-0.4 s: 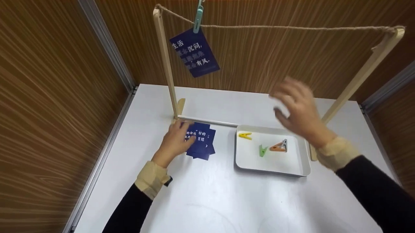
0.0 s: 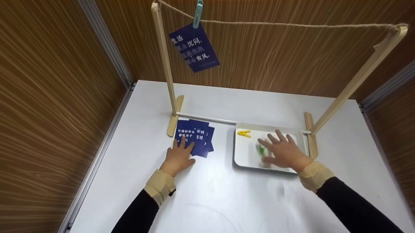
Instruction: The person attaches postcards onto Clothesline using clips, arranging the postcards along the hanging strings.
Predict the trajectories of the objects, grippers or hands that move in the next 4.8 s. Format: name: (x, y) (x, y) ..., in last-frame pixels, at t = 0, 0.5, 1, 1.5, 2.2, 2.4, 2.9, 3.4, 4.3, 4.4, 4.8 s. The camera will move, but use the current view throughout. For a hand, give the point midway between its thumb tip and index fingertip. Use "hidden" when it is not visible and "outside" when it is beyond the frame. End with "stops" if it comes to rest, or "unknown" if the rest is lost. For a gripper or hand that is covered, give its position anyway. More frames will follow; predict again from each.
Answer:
navy postcard reading 所谓的命运: (185, 135) (191, 148) (191, 154) (193, 152) (194, 153) (194, 153) (196, 158) (204, 144) (238, 153) (243, 161) (238, 168)
navy postcard reading 向更好的方向迈进: (200, 137) (201, 155) (203, 153) (211, 153) stops
green clothespin: (261, 150) (262, 158) (265, 157) (267, 157) (267, 156) (267, 156) (267, 156) (266, 156) (270, 154) (272, 157) (274, 152)
left hand: (197, 149) (197, 156) (196, 152) (194, 148) (193, 149) (194, 149) (197, 153) (203, 138) (213, 139) (216, 139) (237, 151)
right hand: (264, 148) (265, 159) (266, 156) (265, 155) (265, 155) (265, 155) (265, 155) (266, 154) (262, 155) (266, 160) (266, 157)

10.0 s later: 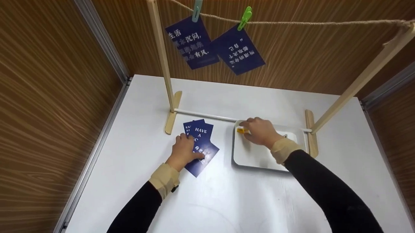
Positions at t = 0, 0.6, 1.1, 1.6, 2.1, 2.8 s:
navy postcard reading 向更好的方向迈进: (200, 157) (198, 155) (194, 155) (199, 144) (227, 119) (256, 63)
yellow clothespin: (242, 131) (244, 133) (246, 139) (251, 137) (265, 123) (292, 20)
left hand: (201, 146) (199, 146) (197, 149) (203, 131) (230, 110) (255, 59)
right hand: (245, 128) (249, 135) (252, 139) (256, 136) (268, 123) (297, 10)

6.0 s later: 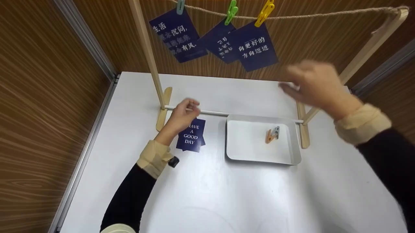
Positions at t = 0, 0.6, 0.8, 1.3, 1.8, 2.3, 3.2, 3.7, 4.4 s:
navy HAVE A GOOD DAY postcard: (191, 135) (193, 131) (193, 132) (194, 133) (187, 124) (202, 115) (239, 82) (260, 64) (280, 58)
orange clothespin: (269, 137) (269, 137) (269, 140) (278, 144) (280, 141) (282, 138) (296, 98) (328, 26) (308, 16)
left hand: (204, 107) (195, 134) (193, 132) (190, 131) (184, 122) (192, 117) (233, 92) (268, 75) (285, 70)
right hand: (284, 79) (271, 132) (271, 139) (280, 144) (278, 139) (282, 138) (296, 94) (329, 19) outside

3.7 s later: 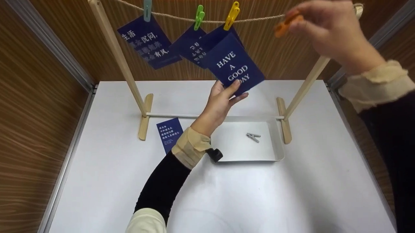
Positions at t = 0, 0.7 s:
navy HAVE A GOOD DAY postcard: (233, 65) (252, 59)
orange clothespin: (288, 24) (270, 16)
left hand: (243, 77) (259, 71)
right hand: (291, 18) (279, 1)

